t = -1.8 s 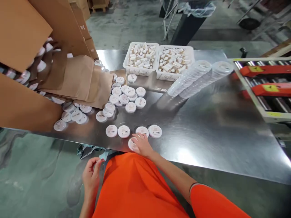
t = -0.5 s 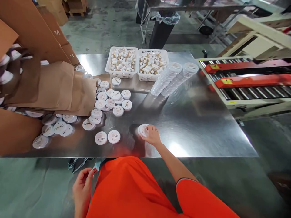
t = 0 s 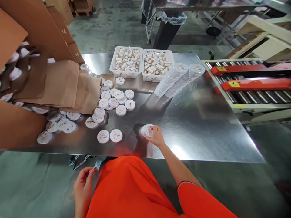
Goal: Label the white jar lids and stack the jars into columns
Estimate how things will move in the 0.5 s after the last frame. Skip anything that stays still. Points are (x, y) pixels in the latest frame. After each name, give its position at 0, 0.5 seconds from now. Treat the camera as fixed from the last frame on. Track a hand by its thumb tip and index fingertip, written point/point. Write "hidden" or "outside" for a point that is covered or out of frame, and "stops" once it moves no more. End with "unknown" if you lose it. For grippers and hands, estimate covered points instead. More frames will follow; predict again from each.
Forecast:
right hand: (147, 136)/(150, 130) (133, 136)/(134, 132)

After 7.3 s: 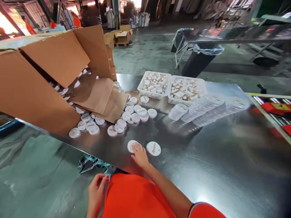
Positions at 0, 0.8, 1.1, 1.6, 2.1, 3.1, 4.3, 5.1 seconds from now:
white round jar: (133, 146) (131, 150) (122, 149) stops
white round jar: (154, 148) (154, 148) (151, 148) (151, 152) (151, 152) (136, 150) stops
white round jar: hidden hidden hidden hidden hidden hidden (156, 137) (164, 148)
strip of barcode labels: (108, 174) (110, 174) (111, 175) (111, 174) (112, 174) (110, 172) (113, 168) (111, 174)
left hand: (107, 176)/(106, 179) (108, 176)/(106, 180) (109, 177)/(107, 179) (109, 174)/(107, 177) (110, 174)/(107, 176) (110, 174)/(108, 178) (112, 168)/(109, 170) (109, 175)/(107, 177)
right hand: (133, 155)/(131, 146) (129, 158)/(131, 144) (149, 154)/(148, 142) (155, 150)/(155, 149) (148, 158)/(150, 148) (125, 162)/(122, 150) (154, 139)/(155, 132) (155, 150)/(153, 142)

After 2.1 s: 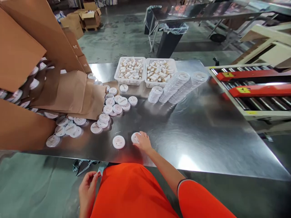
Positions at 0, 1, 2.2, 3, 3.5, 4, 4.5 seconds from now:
white round jar: (136, 138) (121, 140) stops
white round jar: hidden hidden (137, 126) (136, 129) (134, 137) (132, 139) (132, 139)
white round jar: hidden hidden (140, 122) (148, 130) (149, 138) (147, 137) (146, 137)
strip of barcode labels: (100, 171) (99, 170) (101, 165) (100, 172) (101, 172) (102, 173) (104, 171)
left hand: (97, 172)/(97, 174) (98, 172)/(98, 176) (99, 166)/(98, 167) (97, 173)/(97, 175) (100, 174)/(99, 176) (100, 174)/(99, 177) (101, 173)/(100, 175)
right hand: (136, 143)/(136, 134) (115, 154)/(110, 144) (138, 124)/(138, 118) (140, 135)/(138, 127) (136, 143)/(133, 136) (143, 141)/(150, 130) (147, 144)/(145, 133)

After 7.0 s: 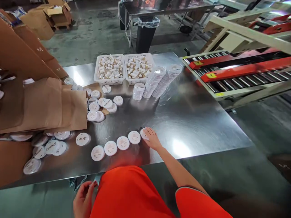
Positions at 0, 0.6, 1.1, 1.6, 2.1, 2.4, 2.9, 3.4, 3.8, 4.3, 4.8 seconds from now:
strip of barcode labels: (96, 180) (95, 180) (86, 192) (90, 188) (94, 188) (91, 189) (92, 186) (93, 187) (94, 186) (95, 180) (97, 184)
left hand: (93, 182)/(93, 184) (91, 183)/(90, 183) (81, 189)/(86, 192) (91, 189)/(92, 189) (93, 188)/(94, 195) (88, 190)/(88, 192) (90, 186)/(90, 188) (92, 187)/(92, 189) (93, 187)/(92, 189) (93, 179)/(97, 184) (96, 183)/(99, 187)
right hand: (146, 139)/(143, 131) (111, 166)/(107, 158) (85, 196)/(88, 192) (91, 188)/(91, 183) (92, 184)/(95, 186) (142, 132)/(144, 135) (150, 133)/(152, 135) (151, 133)/(152, 136) (150, 133)/(152, 132) (100, 183)/(98, 171) (98, 182)/(99, 182)

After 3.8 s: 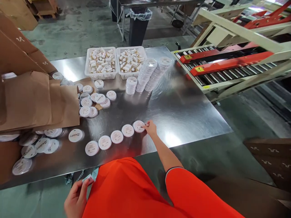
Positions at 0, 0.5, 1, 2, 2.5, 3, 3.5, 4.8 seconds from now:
strip of barcode labels: (89, 179) (89, 172) (90, 176) (92, 174) (92, 174) (91, 176) (90, 174) (95, 177)
left hand: (87, 179)/(87, 182) (86, 172)/(91, 176) (90, 175)/(93, 179) (89, 177)/(90, 180) (90, 177)/(92, 181) (89, 179)/(92, 179) (90, 175)/(88, 170) (92, 179)/(94, 185)
right hand: (143, 126)/(145, 125) (94, 175)/(92, 164) (92, 174)/(93, 174) (132, 130)/(132, 132) (130, 132)/(133, 133) (134, 129)/(134, 129) (88, 176)/(93, 172) (121, 136)/(122, 137)

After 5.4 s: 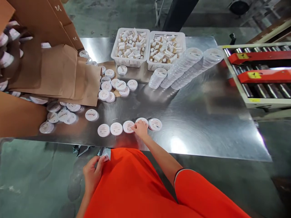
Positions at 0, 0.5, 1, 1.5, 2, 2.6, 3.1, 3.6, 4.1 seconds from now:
strip of barcode labels: (106, 155) (105, 156) (102, 152) (104, 154) (103, 155) (103, 155) (103, 156) (98, 153) (98, 153)
left hand: (103, 156)/(104, 161) (101, 156)/(103, 161) (103, 154)/(103, 151) (102, 154)/(102, 163) (99, 156)/(103, 160) (100, 156)/(104, 161) (99, 158)/(103, 162) (96, 153)/(98, 150) (97, 155)/(100, 158)
right hand: (133, 126)/(135, 128) (134, 126)/(133, 125) (103, 154)/(103, 148) (107, 144)/(108, 146) (121, 129)/(121, 131) (120, 129)/(121, 130) (123, 126)/(123, 126) (98, 154)/(98, 151) (98, 153)/(101, 153)

